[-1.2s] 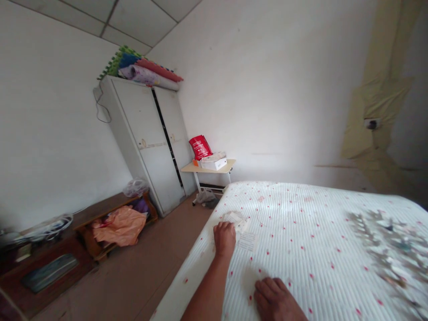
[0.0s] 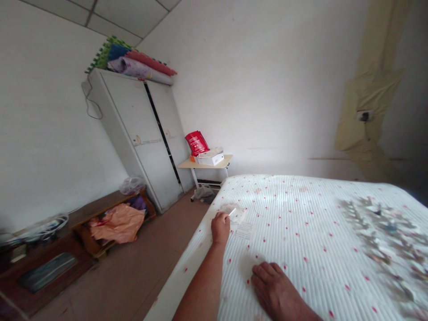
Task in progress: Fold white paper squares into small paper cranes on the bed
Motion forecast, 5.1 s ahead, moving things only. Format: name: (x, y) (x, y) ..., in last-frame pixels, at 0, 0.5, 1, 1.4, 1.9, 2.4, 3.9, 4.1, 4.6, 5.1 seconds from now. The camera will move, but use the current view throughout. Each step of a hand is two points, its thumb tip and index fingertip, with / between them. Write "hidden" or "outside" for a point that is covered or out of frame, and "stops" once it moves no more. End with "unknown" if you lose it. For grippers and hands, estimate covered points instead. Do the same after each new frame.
small white printed paper square: (231, 212) (229, 213) (227, 207) (233, 212) (266, 235) (282, 261) (290, 265) (288, 262) stops
left hand: (226, 218)/(230, 218) (225, 217)/(228, 218) (222, 214)/(224, 214) (226, 218)/(229, 222) (256, 236)/(257, 246) (277, 257)/(278, 268) (275, 275)/(285, 261) (275, 275)/(286, 260) (279, 279)/(288, 277) (280, 278)/(290, 274)
right hand: (254, 284)/(258, 291) (257, 283)/(258, 291) (256, 283)/(258, 291) (257, 283)/(258, 291) (290, 271)/(275, 254) (290, 275)/(280, 260) (304, 264)/(305, 274) (301, 259)/(305, 269) (297, 258)/(301, 263) (293, 254)/(298, 257)

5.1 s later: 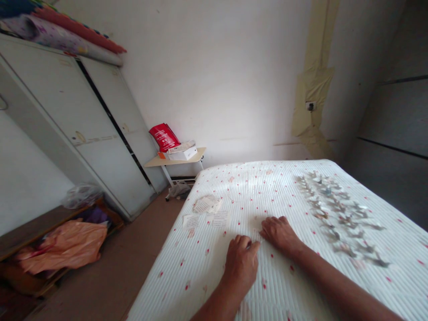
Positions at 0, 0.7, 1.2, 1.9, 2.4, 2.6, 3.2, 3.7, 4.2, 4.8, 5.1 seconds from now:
left hand: (252, 253)/(260, 247) (252, 253)/(260, 246) (251, 252)/(259, 246) (255, 252)/(262, 246) (255, 252)/(261, 247) (254, 252)/(261, 247) (254, 253)/(261, 247) (244, 249)/(255, 245) stops
right hand: (262, 229)/(266, 231) (262, 228)/(265, 230) (261, 228)/(265, 230) (264, 237)/(262, 225) (270, 235)/(263, 220) (273, 232)/(264, 217) (272, 226)/(263, 225) (267, 235)/(261, 237) (267, 238)/(262, 237) (263, 240)/(261, 236) (261, 241)/(259, 236)

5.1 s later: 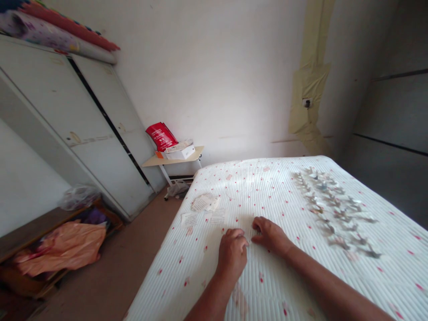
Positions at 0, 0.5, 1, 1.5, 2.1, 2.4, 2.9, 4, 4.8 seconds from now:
left hand: (240, 246)/(250, 247) (238, 245)/(248, 248) (236, 242)/(244, 246) (244, 250)/(255, 247) (242, 247)/(252, 249) (243, 248)/(252, 249) (243, 248)/(252, 248) (243, 248)/(251, 239) (250, 246)/(252, 250)
right hand: (258, 237)/(256, 232) (255, 239)/(255, 231) (251, 241)/(254, 230) (261, 236)/(257, 233) (259, 237)/(256, 231) (268, 231)/(263, 228) (268, 230)/(259, 223) (270, 232)/(265, 234) (263, 237)/(246, 228)

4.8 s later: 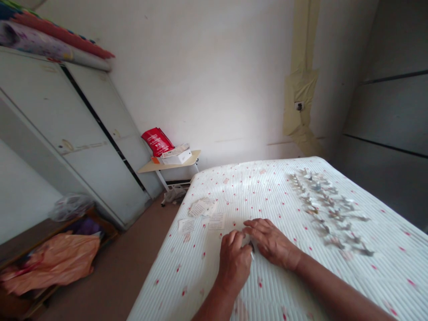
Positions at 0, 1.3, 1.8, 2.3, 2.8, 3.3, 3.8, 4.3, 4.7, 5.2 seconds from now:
left hand: (249, 250)/(250, 254) (238, 243)/(241, 246) (238, 242)/(238, 244) (238, 242)/(238, 243) (239, 244)/(248, 243) (241, 246)/(248, 244) (241, 247)/(248, 243) (241, 248)/(249, 243) (246, 240)/(245, 241) (246, 242)/(242, 238)
right hand: (261, 240)/(244, 232) (255, 232)/(257, 237) (254, 231)/(257, 234) (255, 232)/(256, 234) (255, 231)/(258, 233) (256, 237)/(258, 234) (264, 235)/(261, 231) (265, 230)/(260, 230) (261, 235)/(256, 239) (261, 235)/(257, 239)

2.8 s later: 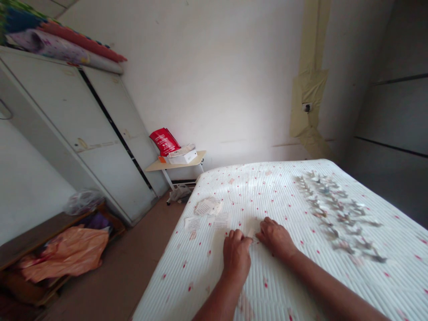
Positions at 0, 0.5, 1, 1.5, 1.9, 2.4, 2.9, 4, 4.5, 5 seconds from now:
left hand: (245, 243)/(253, 243) (246, 246)/(253, 244) (247, 247)/(254, 243) (247, 248)/(254, 243) (251, 240)/(250, 241) (252, 242)/(248, 238) (246, 243)/(246, 239) stops
right hand: (261, 232)/(263, 233) (261, 238)/(264, 235) (270, 236)/(267, 232) (271, 231)/(266, 231) (267, 235)/(262, 239) stops

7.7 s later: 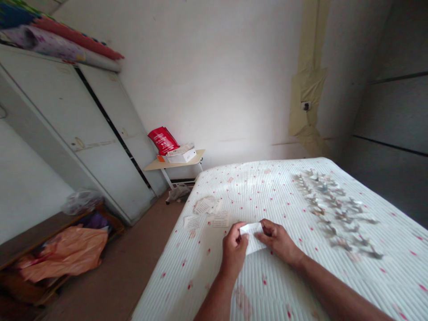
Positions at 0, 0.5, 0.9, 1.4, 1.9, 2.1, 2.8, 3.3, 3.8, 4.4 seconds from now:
left hand: (245, 236)/(245, 226) (243, 243)/(247, 230) (254, 252)/(258, 243) (252, 245)/(258, 245) (244, 234)/(247, 224) (244, 233)/(248, 226) (250, 233)/(250, 227) (248, 231)/(249, 231) stops
right hand: (257, 235)/(260, 236) (264, 236)/(258, 219) (264, 234)/(263, 233) (268, 245)/(262, 244) (264, 229)/(266, 233) (264, 230)/(266, 233) (263, 229)/(262, 229) (264, 229)/(265, 232) stops

